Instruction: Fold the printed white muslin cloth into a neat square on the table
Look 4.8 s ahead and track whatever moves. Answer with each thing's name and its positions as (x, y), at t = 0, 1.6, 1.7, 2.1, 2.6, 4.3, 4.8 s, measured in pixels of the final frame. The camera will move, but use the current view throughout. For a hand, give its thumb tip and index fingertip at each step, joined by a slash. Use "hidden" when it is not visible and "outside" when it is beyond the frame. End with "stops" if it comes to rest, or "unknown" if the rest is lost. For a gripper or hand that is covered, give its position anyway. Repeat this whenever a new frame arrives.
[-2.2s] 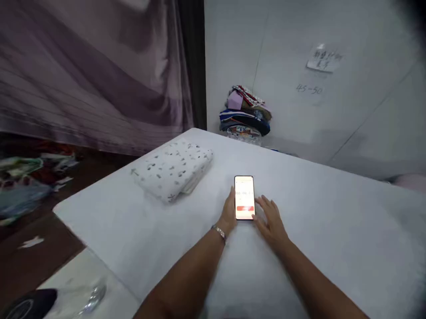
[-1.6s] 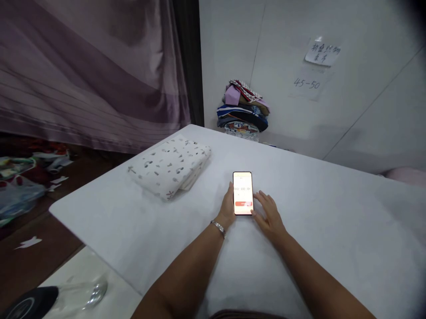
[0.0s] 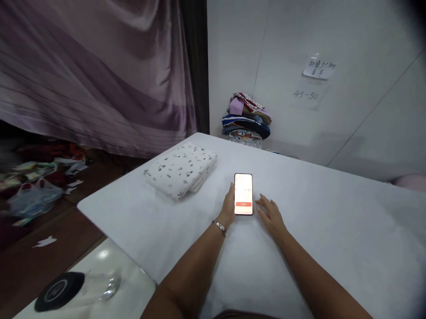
smartphone with lit screen: (244, 194) (135, 221) (133, 216) (132, 212) (132, 207) (127, 207) (127, 207)
left hand: (233, 183)/(245, 185) (130, 200)/(137, 205) (123, 194)/(134, 202) unknown
right hand: (257, 209)/(259, 195) (258, 213)/(257, 204) (259, 212)/(258, 204) (259, 212)/(260, 204) (259, 213)/(260, 205) (326, 274)/(317, 260) unknown

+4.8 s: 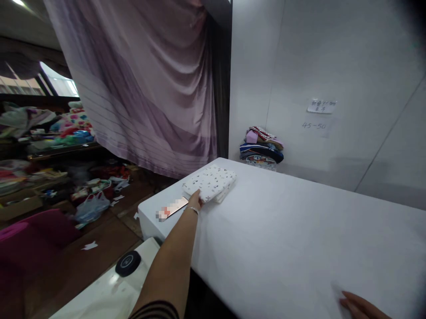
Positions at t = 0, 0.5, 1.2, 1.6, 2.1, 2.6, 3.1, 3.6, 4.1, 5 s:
printed white muslin cloth: (210, 183) (222, 165) (305, 246) (305, 250) (329, 214) (312, 263) (313, 263) (314, 260) (311, 268) (316, 263)
left hand: (201, 188)/(202, 191) (243, 170)/(241, 164) (350, 295)/(330, 268) (326, 264)/(329, 263) (280, 199)/(277, 190) (242, 230)/(238, 228) (271, 218)/(267, 215) (255, 214)/(253, 212) (256, 275)/(273, 277) (258, 255)/(265, 260)

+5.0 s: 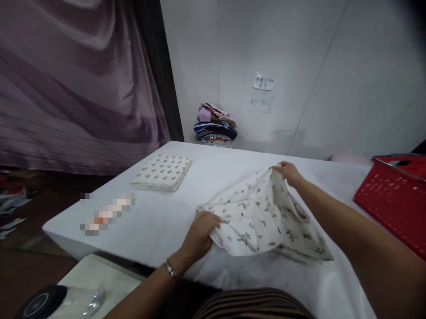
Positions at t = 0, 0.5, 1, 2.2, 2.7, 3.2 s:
printed white muslin cloth: (260, 217) (258, 192) (256, 200) (264, 209) (258, 204) (259, 208)
left hand: (214, 229)/(220, 231) (182, 188)/(182, 188) (184, 209)/(192, 198) (300, 303)/(314, 308) (269, 212)/(275, 215) (262, 199)/(266, 198)

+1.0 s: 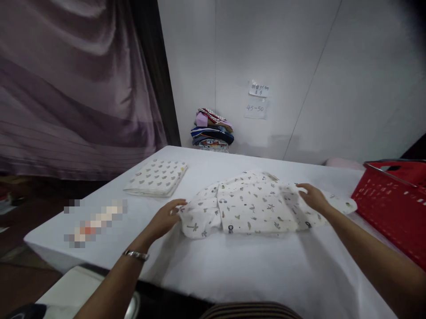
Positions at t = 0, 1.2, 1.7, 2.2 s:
printed white muslin cloth: (252, 206) (261, 215) (253, 211) (255, 215)
left hand: (177, 217)/(187, 204) (297, 316)/outside (265, 219)/(271, 222) (257, 206)/(262, 204)
right hand: (300, 191)/(295, 186) (319, 219)/(316, 223) (279, 272)/(273, 266) (281, 242)/(269, 234)

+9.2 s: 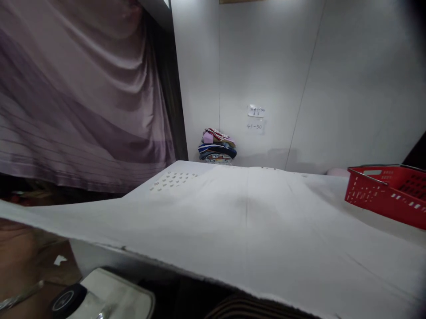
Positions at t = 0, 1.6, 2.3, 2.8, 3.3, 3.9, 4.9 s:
printed white muslin cloth: hidden (241, 192) (243, 188) (243, 223) (233, 216) (237, 211) (241, 204)

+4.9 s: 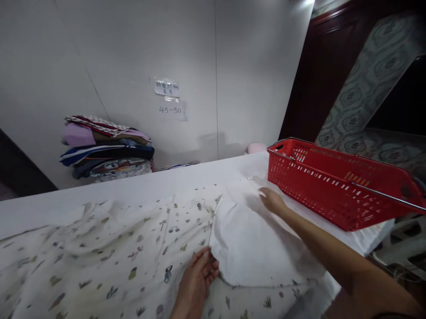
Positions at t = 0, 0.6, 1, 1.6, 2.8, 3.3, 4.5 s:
printed white muslin cloth: (166, 253) (165, 264) (144, 305) outside outside outside (173, 304)
left hand: (210, 251)/(210, 248) (215, 257)/(214, 251) (202, 276)/(204, 266) (202, 300)/(204, 288) outside/(211, 318) outside/(213, 311) (210, 211)/(215, 200)

